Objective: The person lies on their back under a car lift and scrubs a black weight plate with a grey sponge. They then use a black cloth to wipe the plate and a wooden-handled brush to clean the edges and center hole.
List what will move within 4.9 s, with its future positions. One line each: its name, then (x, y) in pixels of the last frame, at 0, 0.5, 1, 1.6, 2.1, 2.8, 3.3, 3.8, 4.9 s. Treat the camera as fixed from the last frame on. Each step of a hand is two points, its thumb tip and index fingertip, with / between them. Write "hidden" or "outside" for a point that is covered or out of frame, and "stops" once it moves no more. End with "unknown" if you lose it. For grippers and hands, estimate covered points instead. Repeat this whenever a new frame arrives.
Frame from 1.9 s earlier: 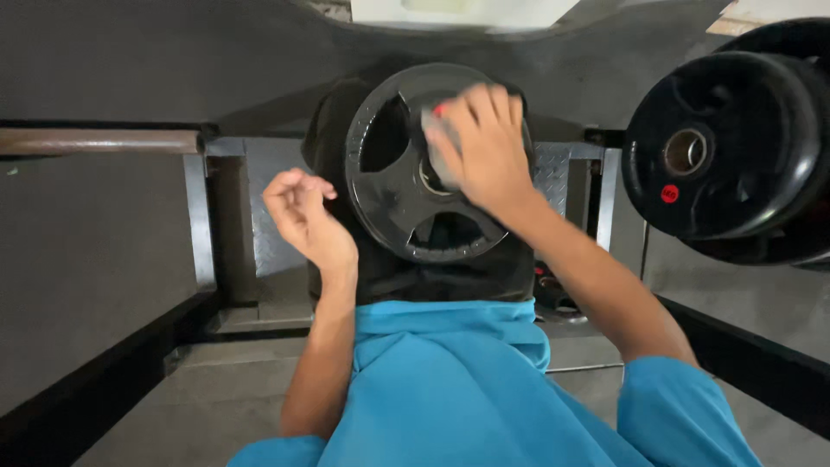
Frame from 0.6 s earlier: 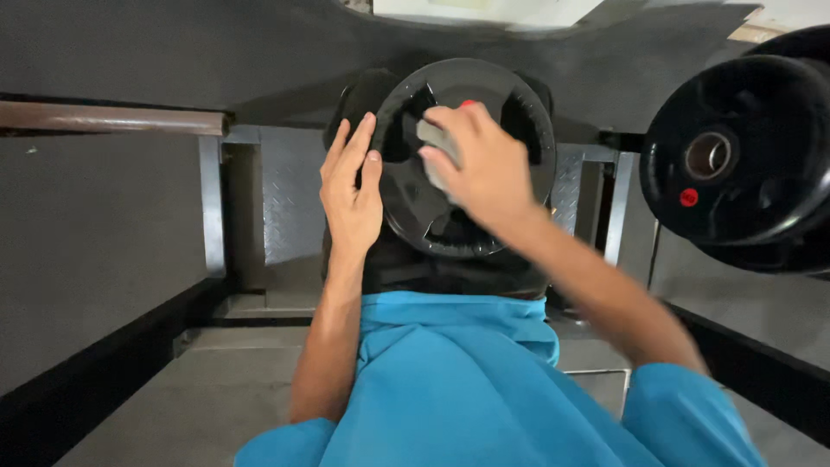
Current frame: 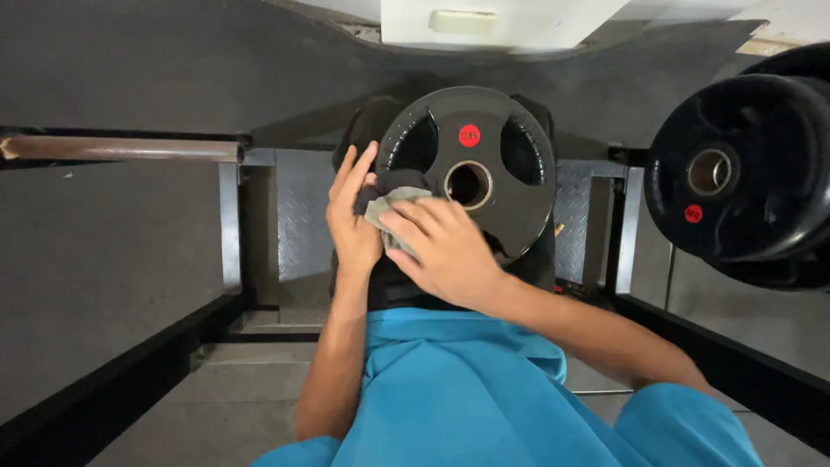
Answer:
grey and black cloth: (394, 208) (387, 150) (427, 134) (502, 118) (531, 230) (402, 233) (399, 206) (406, 136) (538, 209)
left hand: (374, 185)/(376, 152) (369, 183)/(373, 156) (367, 181)/(366, 155) (375, 183)/(366, 155) (377, 180)/(367, 154) (363, 192)/(370, 161) (359, 194)/(369, 158) (349, 195)/(358, 159) (424, 193)/(385, 144)
right hand: (387, 249)/(387, 219) (378, 149)/(359, 124) (432, 127)/(422, 106) (500, 117)/(514, 101) (521, 243)/(543, 216) (398, 248)/(402, 220) (403, 218)/(407, 202) (406, 127)/(417, 118) (534, 218)/(542, 199)

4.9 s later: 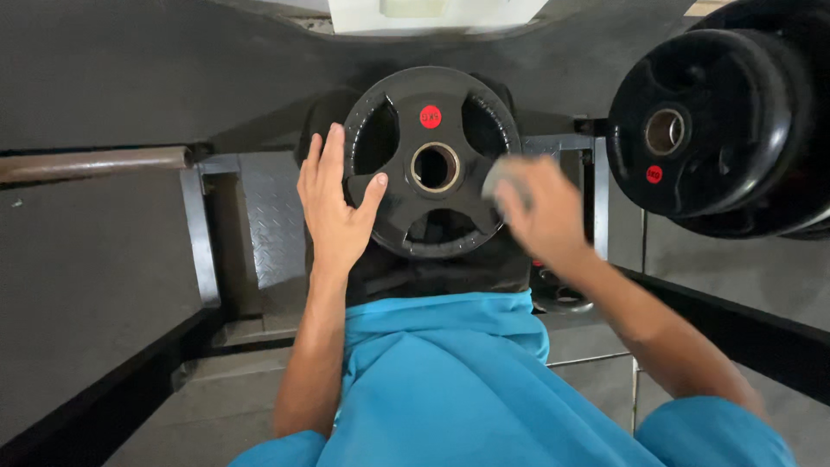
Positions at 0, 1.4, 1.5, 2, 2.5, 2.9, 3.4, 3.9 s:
grey and black cloth: (502, 185) (409, 173) (414, 209) (446, 253) (506, 272) (446, 328) (526, 338) (476, 318)
gold spray bottle: (531, 205) (531, 205) (531, 205) (531, 205) (531, 205) (522, 211) (565, 272) (457, 259)
left hand: (387, 181)/(341, 134) (382, 179)/(385, 168) (377, 178)/(386, 164) (392, 223)/(377, 166) (499, 287)/(500, 236) (455, 282)/(472, 306) (545, 318)/(558, 257) (441, 274)/(414, 225)
right hand: (499, 194)/(505, 175) (399, 187)/(407, 162) (395, 233)/(403, 200) (437, 268)/(438, 243) (577, 218)/(547, 226) (511, 204)/(517, 214) (591, 297)/(602, 330) (470, 351)/(527, 311)

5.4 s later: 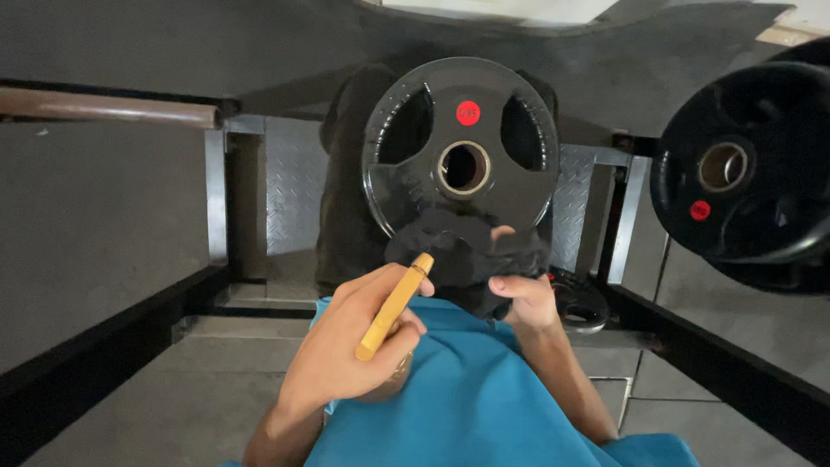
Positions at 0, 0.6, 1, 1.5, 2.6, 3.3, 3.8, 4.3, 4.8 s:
grey and black cloth: (467, 257) (465, 256) (503, 148) (478, 144) (468, 120) (513, 136) (547, 145) (446, 216) (458, 200)
gold spray bottle: (392, 340) (388, 346) (382, 328) (388, 269) (356, 227) (372, 312) (352, 294) (341, 230) (344, 200)
left hand: (413, 332)/(431, 306) (417, 335)/(411, 329) (395, 319)/(418, 298) (394, 280)/(400, 233) (395, 230)/(395, 198) (384, 320)/(413, 301) (368, 295)/(357, 307) (353, 240)/(355, 207) (359, 215)/(361, 192)
right hand: (496, 288)/(491, 251) (465, 296)/(465, 258) (517, 176)/(497, 117) (488, 157)/(444, 118) (475, 130)/(437, 90) (508, 157)/(491, 119) (549, 150)/(542, 113) (429, 249)/(401, 202) (439, 235)/(421, 197)

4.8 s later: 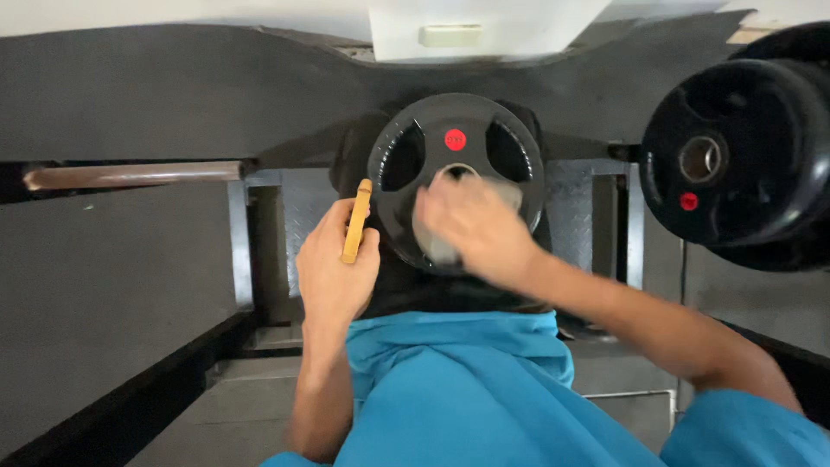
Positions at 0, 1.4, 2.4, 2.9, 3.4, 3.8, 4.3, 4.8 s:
grey and black cloth: (456, 221) (405, 127) (385, 193) (461, 131) (468, 125) (482, 112) (470, 148) (431, 239)
gold spray bottle: (354, 231) (325, 251) (335, 253) (337, 253) (350, 246) (354, 251) (343, 249) (347, 252)
left hand: (368, 241)/(368, 221) (335, 260)/(341, 240) (348, 261)/(341, 235) (347, 236)/(345, 215) (356, 227)/(360, 206) (364, 230)/(367, 213) (346, 236)/(349, 216) (355, 235)/(353, 219)
right hand: (442, 253)/(422, 221) (431, 146)/(391, 144) (409, 219)/(359, 184) (468, 192)/(431, 133) (468, 161)/(452, 113) (478, 148)/(473, 97) (480, 181)/(468, 133) (435, 263)/(411, 236)

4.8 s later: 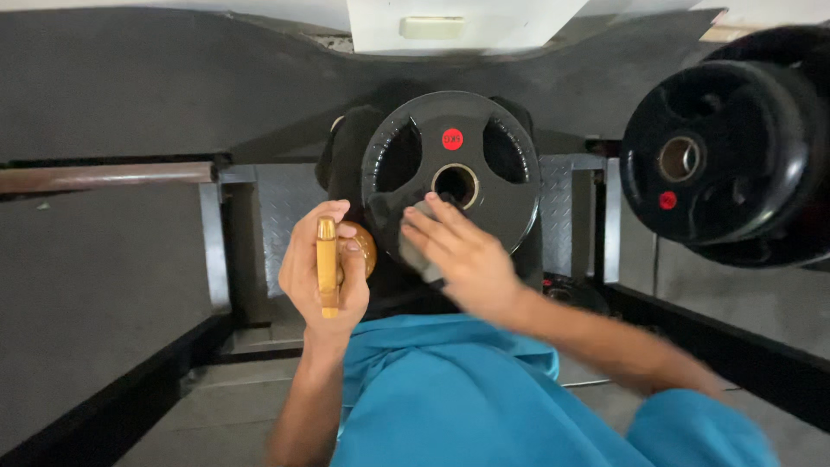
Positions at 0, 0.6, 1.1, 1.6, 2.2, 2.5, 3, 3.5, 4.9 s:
grey and black cloth: (423, 240) (627, 171) (540, 211) (511, 249) (521, 208) (511, 207) (491, 232) (448, 255) (520, 161)
left hand: (349, 241)/(347, 224) (349, 242)/(347, 223) (347, 238)/(346, 218) (350, 237)/(353, 215) (349, 238)/(357, 210) (350, 242)/(359, 217) (338, 243)/(343, 213) (340, 237)/(345, 212) (336, 243)/(335, 217)
right hand: (427, 264)/(403, 238) (620, 224)/(611, 160) (541, 244)/(525, 204) (507, 288)/(500, 248) (495, 234)/(487, 208) (503, 235)/(490, 204) (481, 291)/(459, 263) (466, 331)/(429, 290) (539, 201)/(512, 168)

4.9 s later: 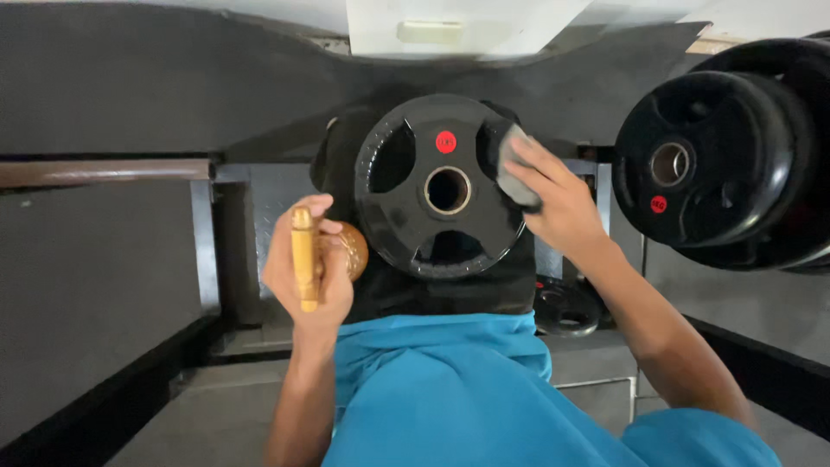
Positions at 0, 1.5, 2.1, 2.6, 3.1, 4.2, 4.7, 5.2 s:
grey and black cloth: (514, 163) (419, 132) (409, 140) (377, 182) (378, 153) (497, 155) (471, 246) (479, 263)
left hand: (329, 241)/(328, 216) (325, 235)/(327, 211) (322, 239)/(324, 211) (326, 240)/(332, 209) (322, 240)/(323, 215) (316, 238)/(311, 213) stops
right hand: (533, 203)/(506, 171) (416, 195)/(379, 145) (422, 200)/(377, 143) (405, 214)/(361, 153) (387, 193)/(361, 155) (528, 191)/(504, 173) (500, 293)/(476, 271) (508, 335)/(494, 297)

